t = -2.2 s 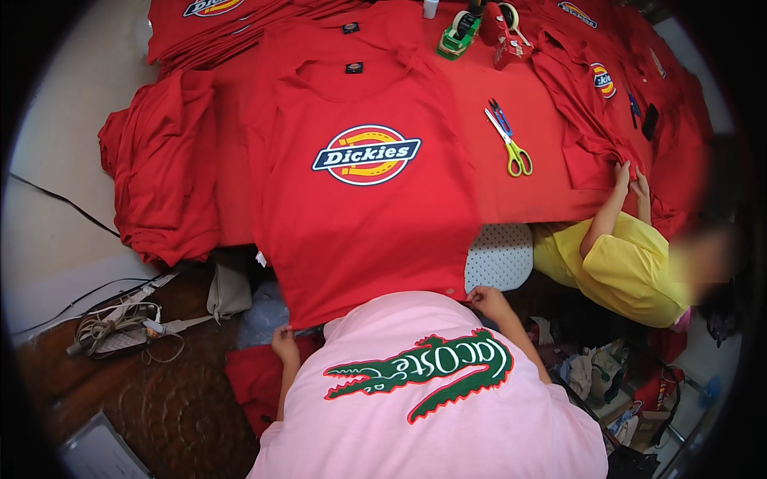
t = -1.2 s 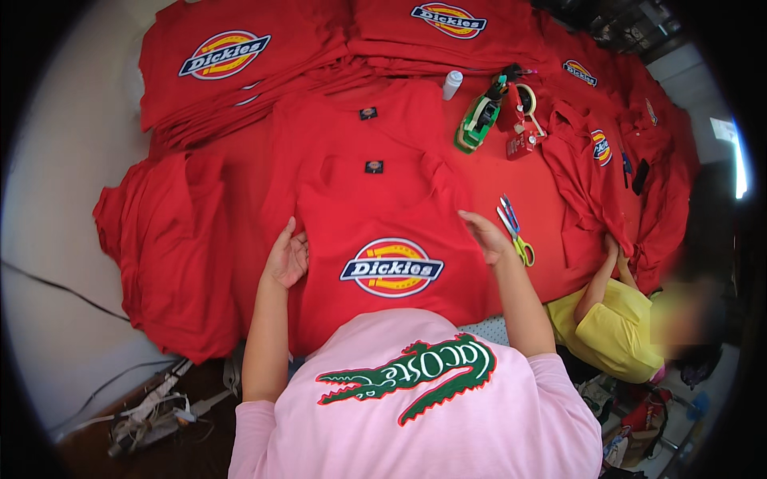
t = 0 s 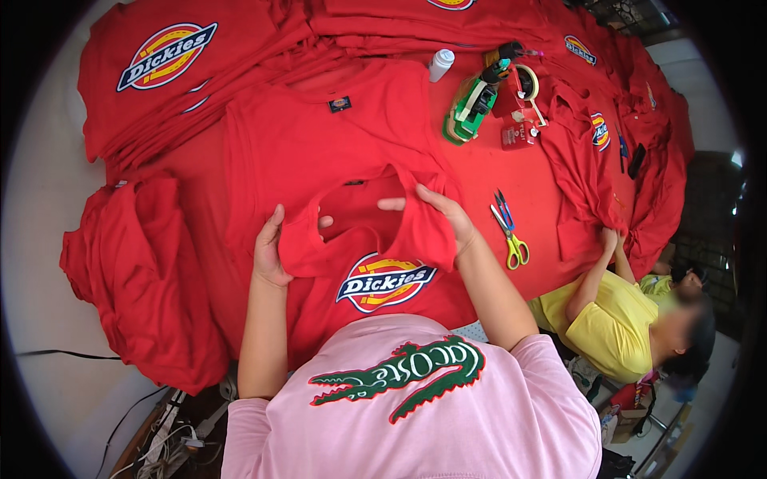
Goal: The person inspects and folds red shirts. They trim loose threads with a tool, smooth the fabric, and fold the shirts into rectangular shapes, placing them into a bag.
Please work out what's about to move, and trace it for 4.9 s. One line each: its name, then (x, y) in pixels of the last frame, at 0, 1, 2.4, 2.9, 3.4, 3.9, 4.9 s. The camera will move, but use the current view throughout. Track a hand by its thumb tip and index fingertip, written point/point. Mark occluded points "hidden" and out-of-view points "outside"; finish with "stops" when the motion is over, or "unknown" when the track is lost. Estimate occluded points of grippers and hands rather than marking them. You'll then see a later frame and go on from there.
red tank top with Dickies logo: (378, 273) (368, 255) (390, 355) (405, 395) (385, 405) (363, 257) (363, 255)
left hand: (271, 206)/(310, 204) (191, 160)/(261, 144) (420, 422)/(406, 308) (435, 445)/(416, 345) (92, 396)/(164, 347) (175, 164)/(245, 148) (335, 221)/(320, 180)
right hand: (424, 187)/(395, 207) (465, 89)/(408, 115) (433, 406)/(399, 274) (430, 444)/(417, 339) (565, 235)/(539, 219) (430, 105)/(435, 111) (397, 165)/(412, 133)

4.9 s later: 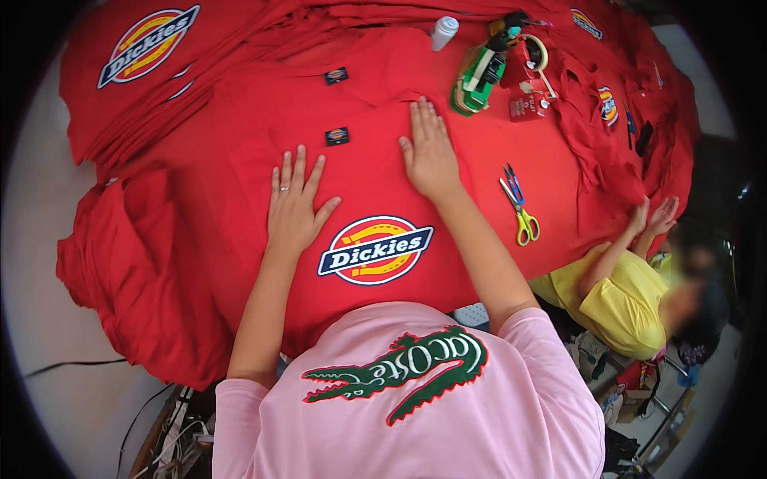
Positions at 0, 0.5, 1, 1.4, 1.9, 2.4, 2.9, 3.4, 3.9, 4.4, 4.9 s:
red tank top with Dickies logo: (369, 234) (365, 236) (369, 246) (374, 249) (370, 247) (370, 244) (378, 265) (375, 278) (371, 265) (373, 262) (375, 260)
left hand: (338, 199)/(320, 156) (318, 255)/(291, 219) (287, 301)/(272, 291) (290, 274)/(280, 278) (272, 300)/(254, 278) (278, 320)/(271, 315) (276, 354)/(275, 354) (303, 267)/(300, 260) (334, 180)/(328, 177) (349, 189)/(327, 170) (358, 190)/(325, 151)
right hand: (401, 138)/(416, 104) (415, 234)/(431, 195) (474, 246)/(482, 236) (465, 236)/(469, 225) (477, 228)/(487, 218) (481, 256)/(487, 254) (494, 299)/(497, 302) (423, 244)/(427, 232) (357, 199)/(350, 190) (382, 181)/(381, 171) (367, 169)/(368, 166)

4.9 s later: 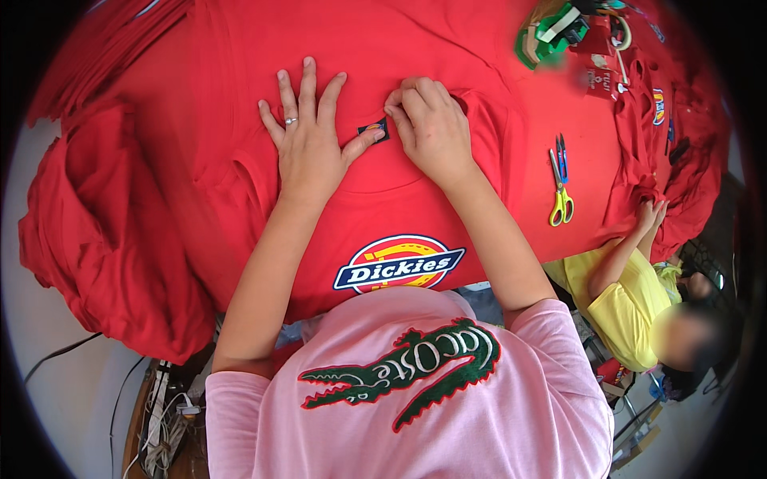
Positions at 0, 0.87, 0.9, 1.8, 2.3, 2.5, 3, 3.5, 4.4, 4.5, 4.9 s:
red tank top with Dickies logo: (389, 222) (386, 217) (380, 221) (383, 209) (376, 197) (376, 204) (373, 194) (369, 194) (464, 171) (453, 70) hidden
left hand: (378, 130)/(340, 76) (376, 174)/(352, 119) (375, 174)/(353, 119) (307, 234)/(270, 211) (280, 296)/(269, 296) (274, 294)/(270, 296) (284, 288)/(274, 285) (287, 292)/(275, 283) (262, 225)/(264, 173) (184, 118)/(188, 83) unknown
right hand: (396, 106)/(397, 103) (370, 180)/(360, 134) (370, 179)/(364, 132) (479, 239)/(492, 213) (495, 256)/(498, 254) (505, 258)/(503, 256) (488, 256)/(482, 257) (489, 257)/(498, 240) unknown

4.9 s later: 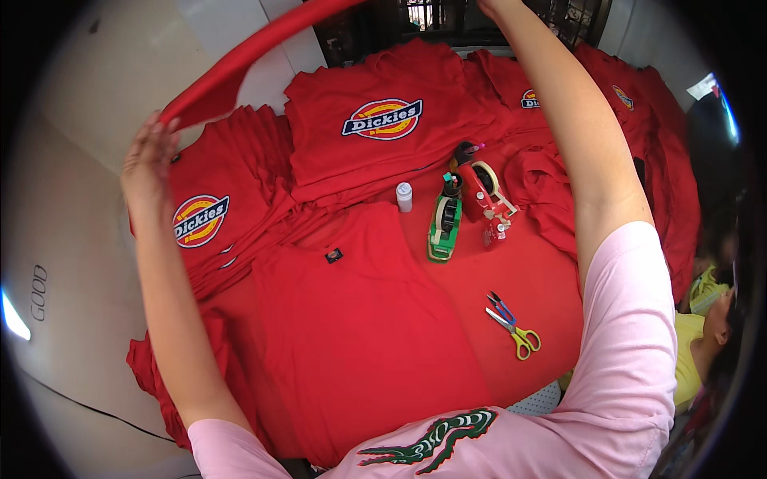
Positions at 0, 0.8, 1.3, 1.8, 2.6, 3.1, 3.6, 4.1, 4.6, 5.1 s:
red tank top with Dickies logo: (234, 66) (388, 109) (388, 109) (388, 109) (388, 109) (388, 109) (388, 109) (388, 109) (385, 97) outside
plain red tank top: (366, 341) (366, 341) (371, 347) (375, 352) (372, 362) (393, 400) (386, 390) (392, 385) stops
left hand: (155, 129)/(155, 118) (309, 420)/(300, 415) (318, 433)/(309, 438) (325, 437)/(319, 442) (306, 404)/(302, 406) (323, 466)/(322, 470) (321, 434)/(312, 427) (326, 407)/(316, 408) (330, 400)/(317, 407) outside
right hand: outside (464, 344)/(463, 330) (470, 374)/(479, 372) (481, 379)/(490, 378) (489, 396)/(494, 397) (500, 417)/(502, 416) (480, 388)/(479, 376) (436, 346)/(440, 341) (351, 151)/(351, 145) outside

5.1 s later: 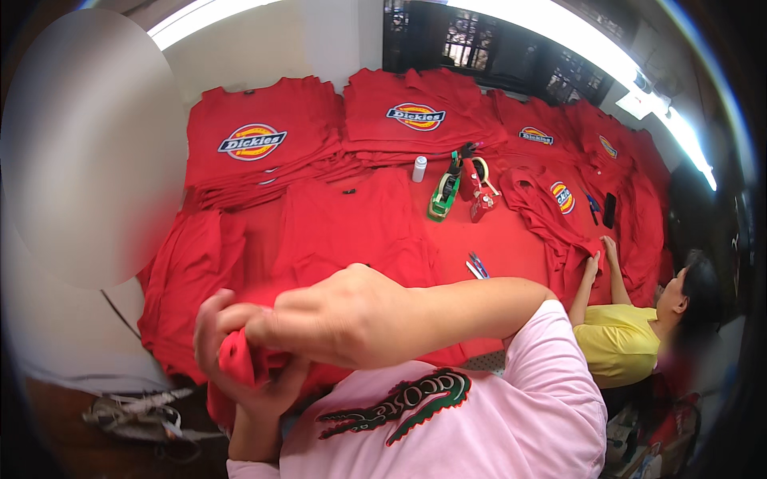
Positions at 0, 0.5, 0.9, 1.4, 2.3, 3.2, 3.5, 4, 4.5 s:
red tank top with Dickies logo: (252, 347) outside outside outside outside outside outside stops
plain red tank top: (366, 257) (366, 257) (366, 257) (366, 257) (366, 257) (366, 257) (366, 257) (366, 257) (338, 235)
left hand: (311, 340)/(225, 309) outside outside outside outside (257, 471)/(240, 477) (271, 411)/(262, 405) (301, 305)/(291, 295) (300, 274)/(297, 275)
right hand: (296, 360)/(265, 341) (360, 429)/(350, 426) (277, 456)/(264, 462) (305, 477)/outside (351, 456)/(333, 449) (455, 367)/(453, 362) (483, 309)/(481, 300) (427, 259)/(427, 254) (413, 240)/(410, 248)

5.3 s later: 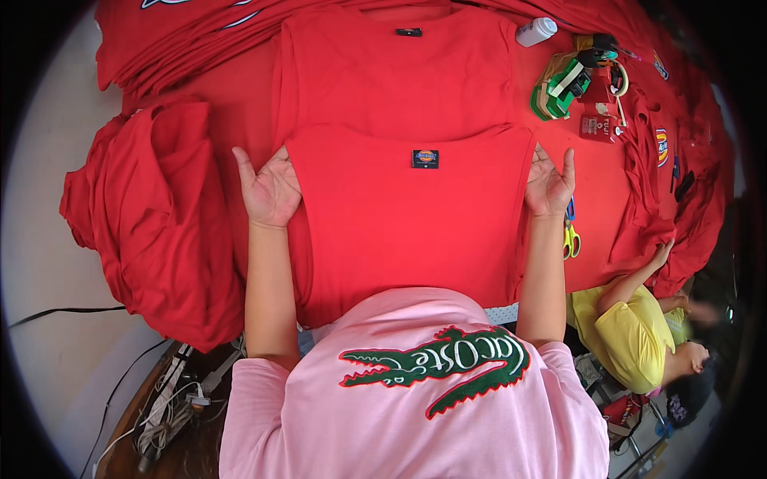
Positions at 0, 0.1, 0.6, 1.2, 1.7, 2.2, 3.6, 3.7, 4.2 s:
plain red tank top: (411, 222) (411, 223) (412, 247) (410, 250) (413, 246) (408, 219) (397, 230) (393, 231) (410, 226)
left hand: (232, 150)/(304, 133) (225, 156)/(300, 136) (313, 297)/(315, 291) (316, 299)/(315, 297) (313, 297)/(314, 298) (286, 242)/(285, 224) (305, 293)/(304, 293) (304, 293)/(303, 292) (357, 244)/(350, 228)
right hand: (572, 152)/(532, 135) (573, 152)/(534, 136) (524, 255)/(526, 259) (505, 286)/(508, 278) (507, 287)/(512, 283) (512, 157)/(512, 147) (363, 137)/(347, 122) (350, 151)/(334, 127) (467, 271)/(463, 257)

